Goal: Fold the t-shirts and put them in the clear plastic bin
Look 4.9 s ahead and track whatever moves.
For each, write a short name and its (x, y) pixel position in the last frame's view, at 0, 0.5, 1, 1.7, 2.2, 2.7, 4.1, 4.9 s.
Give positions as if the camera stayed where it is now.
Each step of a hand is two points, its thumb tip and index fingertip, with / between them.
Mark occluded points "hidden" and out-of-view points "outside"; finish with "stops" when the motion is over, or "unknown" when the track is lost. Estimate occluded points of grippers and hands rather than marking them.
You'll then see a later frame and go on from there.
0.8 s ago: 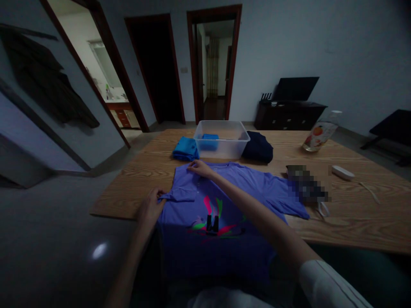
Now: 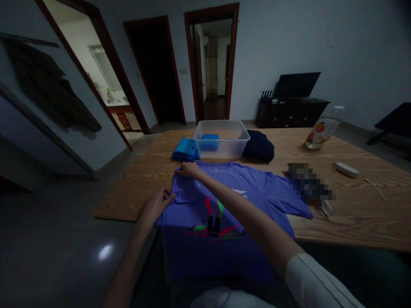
left hand: (175, 194)/(170, 195) (170, 195)/(167, 194) (194, 192)/(193, 182) (257, 175)/(258, 173) (282, 185)/(269, 180) (261, 169)/(256, 176) (250, 173)/(250, 173) (261, 170)/(257, 167)
right hand: (176, 171)/(182, 169) (176, 169)/(183, 166) (261, 208)/(260, 206) (304, 206)/(307, 211) (263, 196)/(259, 192) (265, 210)/(259, 200) (280, 211)/(282, 212) (288, 211)/(289, 213)

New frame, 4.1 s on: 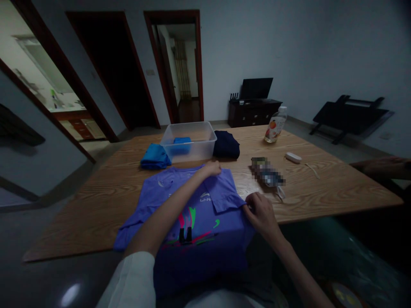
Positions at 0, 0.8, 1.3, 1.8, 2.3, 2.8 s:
left hand: (219, 172)/(220, 172) (228, 167)/(226, 165) (232, 167)/(231, 167) (202, 163)/(205, 162) (160, 181)/(160, 175) (167, 188)/(169, 175)
right hand: (244, 203)/(247, 204) (251, 202)/(252, 204) (255, 202)/(250, 198) (237, 205)/(232, 192) (225, 177)/(223, 169) (221, 179)/(218, 167)

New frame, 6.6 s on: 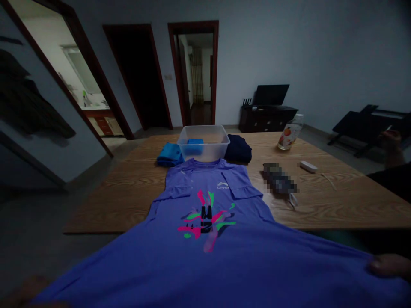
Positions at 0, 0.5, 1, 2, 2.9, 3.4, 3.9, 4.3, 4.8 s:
purple t-shirt: hidden hidden (212, 208) (212, 198) (210, 200) (209, 201) (205, 190) stops

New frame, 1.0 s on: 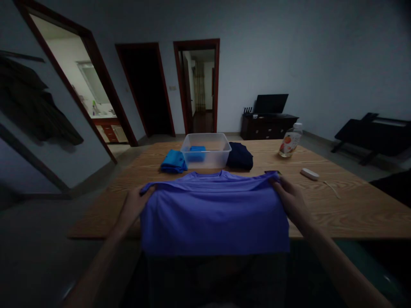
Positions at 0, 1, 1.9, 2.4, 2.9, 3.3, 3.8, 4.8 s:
purple t-shirt: (215, 214) (214, 205) (212, 207) (211, 208) (207, 197) stops
left hand: (155, 186)/(155, 188) (171, 175)/(169, 173) (151, 242)/(172, 228) (146, 233)/(154, 226) (165, 181)/(161, 187) (167, 181)/(164, 182) (177, 193)/(177, 185) (207, 198)/(205, 187)
right hand: (270, 180)/(266, 178) (247, 175)/(250, 171) (279, 239)/(264, 226) (278, 218)/(275, 215) (243, 177)/(244, 179) (244, 181)/(245, 179) (239, 202)/(236, 190) (213, 202)/(211, 190)

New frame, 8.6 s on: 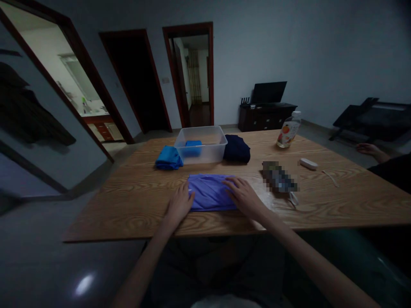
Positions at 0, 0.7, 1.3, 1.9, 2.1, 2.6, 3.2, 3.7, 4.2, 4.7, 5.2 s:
purple t-shirt: (212, 192) (220, 190) (225, 187) (229, 192) (229, 192) (224, 192) (222, 189) (219, 192) (215, 190) (213, 188) (204, 195)
left hand: (195, 191)/(192, 183) (209, 183)/(212, 174) (251, 190)/(245, 181) (240, 215)/(235, 191) (225, 215)/(230, 194) (225, 182)/(225, 186) (206, 207)/(220, 195) (217, 173)/(214, 171) (214, 186)/(210, 172) (223, 209)/(220, 189) (195, 181)/(196, 185)
right hand: (227, 191)/(221, 183) (220, 214)/(219, 192) (250, 194)/(241, 186) (235, 186)/(229, 176) (248, 200)/(230, 190) (236, 199)/(231, 196) (226, 205)/(219, 197) (228, 170)/(225, 166) (219, 182)/(219, 171) (221, 185)/(221, 174) (221, 180)/(216, 181)

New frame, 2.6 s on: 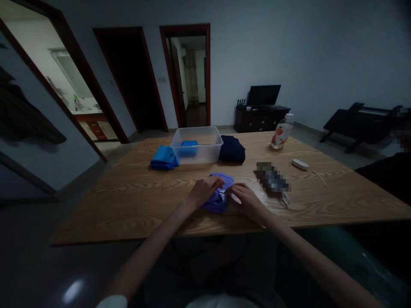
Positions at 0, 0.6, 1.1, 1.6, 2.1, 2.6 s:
purple t-shirt: (219, 192) (217, 189) (214, 192) (211, 190) (208, 189) (199, 195)
left hand: (220, 182)/(220, 186) (201, 207)/(215, 196) (212, 173)/(209, 171) (210, 186)/(205, 173) (218, 209)/(215, 189) (190, 181)/(191, 186)
right hand: (231, 199)/(226, 197) (221, 205)/(214, 197) (223, 170)/(220, 167) (215, 182)/(214, 172) (216, 185)/(216, 174) (216, 180)/(211, 181)

